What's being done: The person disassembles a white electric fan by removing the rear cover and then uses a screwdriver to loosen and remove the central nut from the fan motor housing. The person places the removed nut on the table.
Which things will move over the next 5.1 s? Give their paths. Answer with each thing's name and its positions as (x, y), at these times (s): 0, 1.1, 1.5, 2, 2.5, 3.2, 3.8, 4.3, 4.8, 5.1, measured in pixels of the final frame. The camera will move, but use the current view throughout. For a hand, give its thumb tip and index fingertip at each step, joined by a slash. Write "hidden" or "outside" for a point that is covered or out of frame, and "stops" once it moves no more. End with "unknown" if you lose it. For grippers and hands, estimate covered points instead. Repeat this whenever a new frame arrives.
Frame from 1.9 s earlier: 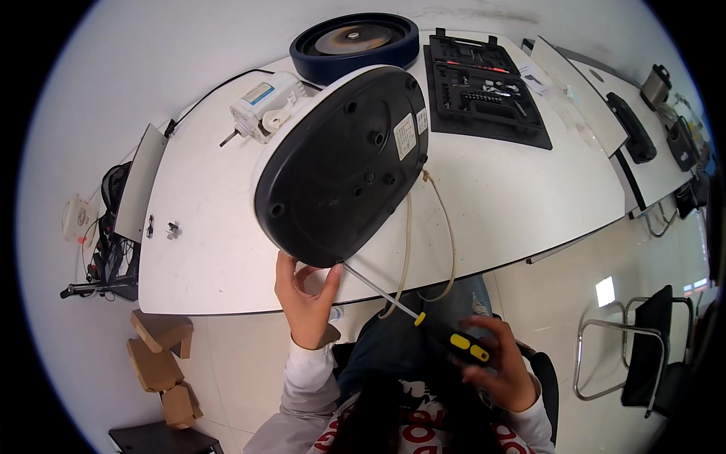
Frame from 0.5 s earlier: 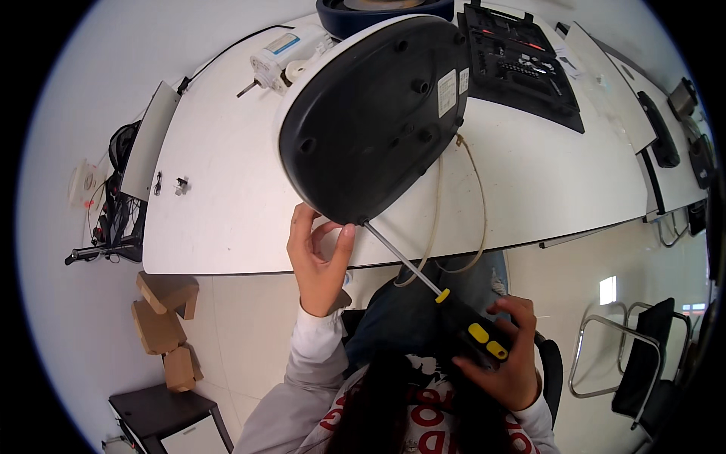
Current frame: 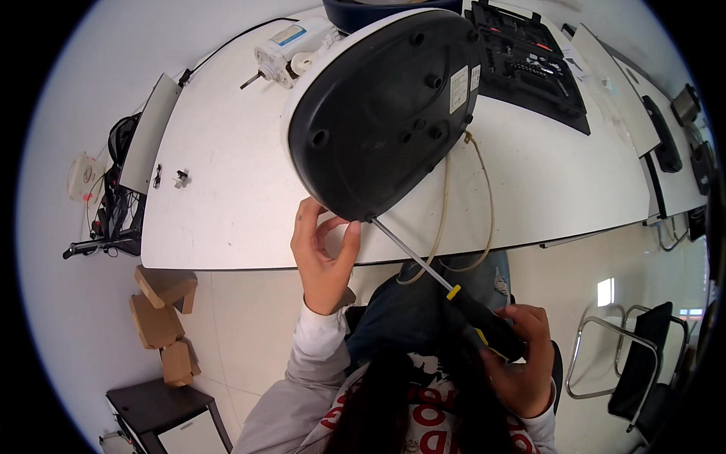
white electric fan: (365, 99) (366, 99) (367, 99) (367, 99) (369, 99) (370, 87) (372, 84) (366, 94) (377, 88) (368, 93)
black and yellow screwdriver: (456, 295) (457, 292) (455, 294) (459, 291) (454, 297) (472, 283) (471, 286) (588, 322) (582, 326) (579, 316)
left hand: (354, 224)/(340, 194) (355, 223)/(339, 194) (355, 223)/(340, 196) (355, 224)/(340, 195) (357, 224)/(341, 195) (366, 225)/(341, 189) (366, 225)/(345, 190) (357, 229)/(341, 183) (313, 52)/(343, 69) (320, 39)/(334, 42)
right hand: (478, 346)/(509, 304) (481, 339)/(512, 306) (493, 338)/(503, 320) (509, 336)/(514, 307) (479, 350)/(504, 317) (503, 331)/(533, 293) (506, 333)/(529, 301) (650, 341)/(642, 302) (643, 313)/(628, 293) (643, 290)/(628, 276)

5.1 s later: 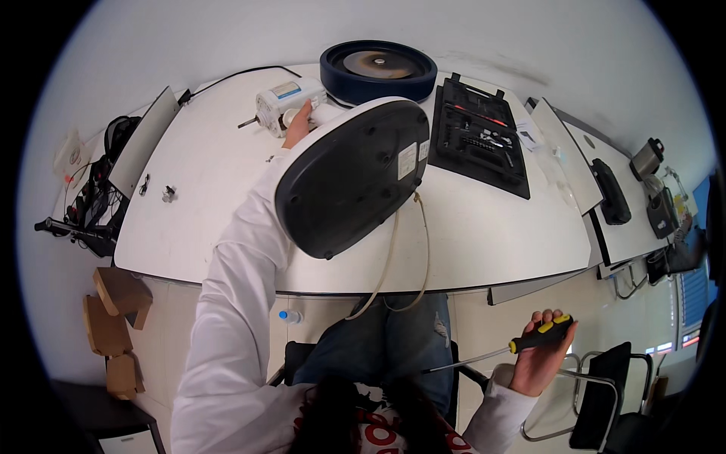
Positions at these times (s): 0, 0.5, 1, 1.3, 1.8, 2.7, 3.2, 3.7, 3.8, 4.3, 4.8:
white electric fan: (340, 153) (321, 175) (291, 237) (274, 258) (258, 296) (312, 232) (316, 225) (307, 202) (318, 198) (354, 180) (369, 158)
black and yellow screwdriver: (513, 347) (450, 313) (473, 339) (443, 354) (446, 376) (448, 305) (581, 229) (649, 148) (638, 115) (588, 197) (537, 248)
cream power cord: (425, 284) (428, 277) (427, 325) (413, 342) (412, 356) (417, 293) (524, 194) (599, 67) (576, 44) (528, 177) (505, 236)
left hand: (311, 98)/(321, 103) (304, 100)/(323, 102) (270, 94)/(313, 71) (261, 102)/(295, 67) (216, 137)/(260, 91) (242, 62)/(292, 45) (276, 10)/(299, 16) outside outside/(298, 4) (387, 65)/(370, 59) (402, 65)/(391, 55)
right hand: (575, 321)/(559, 310) (423, 276)/(422, 256) (433, 350)/(436, 317) (408, 353)/(418, 333) (409, 363)/(421, 349) (422, 313)/(417, 302) (533, 212)/(531, 196) (619, 75)/(627, 68) (598, 36)/(606, 37) (560, 182)/(575, 167) (519, 246)/(529, 243)

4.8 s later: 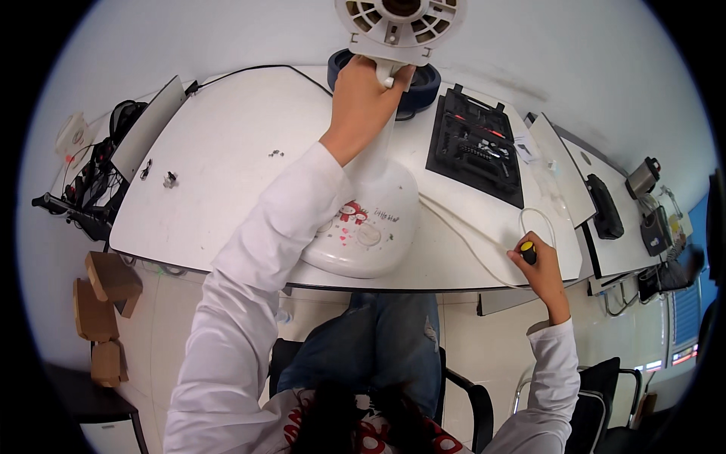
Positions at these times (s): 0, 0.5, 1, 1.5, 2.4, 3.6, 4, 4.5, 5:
white electric fan: (372, 159) (380, 154) (384, 129) stops
black and yellow screwdriver: (530, 257) (522, 240) (523, 260) (543, 292) (528, 314) (475, 331) (438, 293) (420, 277) (415, 263)
cream power cord: (499, 244) (496, 229) (518, 223) stops
small metal screw: hidden hidden hidden (272, 160) (359, 276) (330, 285) (320, 228) (320, 185) (313, 178)
left hand: (410, 71)/(400, 62) (421, 79)/(413, 67) (287, 112)/(290, 90) (268, 165)/(268, 155) (360, 288)/(354, 266) (336, 292)/(326, 279) (297, 250)/(288, 224) (301, 233)/(286, 185) (324, 222)/(292, 184)
right hand: (512, 254)/(522, 252) (509, 239)/(516, 235) (508, 255)/(514, 240) (522, 280)/(526, 268) (613, 290)/(594, 307) (589, 362)/(555, 315) (483, 347)/(511, 298) (451, 322)/(497, 302) (475, 311)/(491, 284)

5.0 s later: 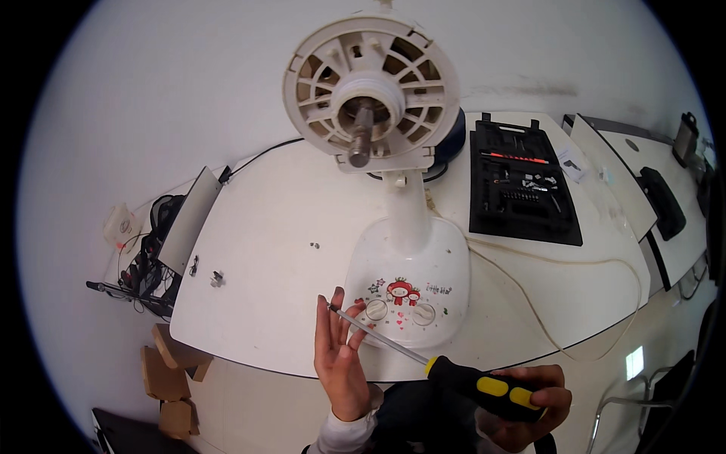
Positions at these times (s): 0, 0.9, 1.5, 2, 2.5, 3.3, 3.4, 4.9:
white electric fan: (404, 202) (404, 202) (410, 199) (423, 197) (416, 199) (414, 197) (414, 197) (428, 194)
black and yellow screwdriver: (445, 375) (468, 369) (659, 325) (661, 324) (640, 316) (604, 328) (605, 328) (511, 345)
small metal screw: (329, 304) (336, 286) (525, 109) (507, 101) (506, 123) (446, 146) (445, 146) (403, 128)
left hand: (349, 342)/(321, 294) (325, 332)/(283, 287) (384, 163)/(294, 29) (405, 166)/(314, 32) (384, 136)/(308, 36) (322, 99)/(321, 65) (323, 97)/(321, 63) (329, 98)/(317, 48)
right hand: (507, 417)/(527, 389) (523, 428)/(561, 398) unknown

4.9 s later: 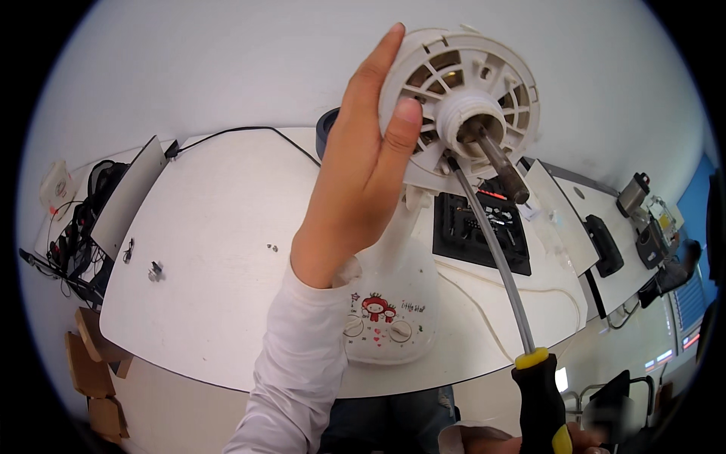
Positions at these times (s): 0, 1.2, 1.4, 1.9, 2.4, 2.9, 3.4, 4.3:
white electric fan: (408, 213) (425, 210) (432, 213) (429, 212) (425, 211) (422, 210) stops
black and yellow screwdriver: (530, 352) (577, 319) (589, 313) (575, 314) (590, 315) (577, 320) (531, 330) (530, 338)
left hand: (407, 103)/(389, 42) (425, 105)/(406, 48) (438, 106)/(422, 50) unknown

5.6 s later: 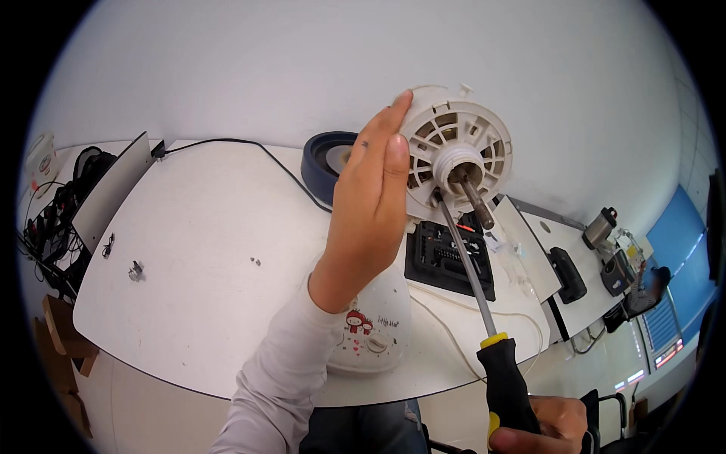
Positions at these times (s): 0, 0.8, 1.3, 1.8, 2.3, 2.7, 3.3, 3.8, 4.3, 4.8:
white electric fan: (400, 235) (403, 234) (389, 234) (405, 235) (406, 233) (409, 234) (417, 236) (420, 234) (419, 235) (432, 235)
black and yellow screwdriver: (493, 339) (493, 340) (480, 335) (480, 340) (471, 345) (467, 350) (454, 351) (458, 350) (453, 353) (450, 356)
left hand: (397, 138)/(407, 106) (393, 136)/(402, 108) (371, 132)/(380, 103) (388, 147)/(424, 106) (432, 196)/(468, 145) (445, 208)/(483, 166) (440, 203)/(472, 149) (445, 202)/(480, 103) stops
right hand: (478, 435)/outside (493, 444)/outside (457, 418)/outside outside/(476, 433) (457, 451)/(462, 451) (445, 450)/outside (437, 436)/outside (438, 438)/outside (449, 442)/outside (437, 439)/outside

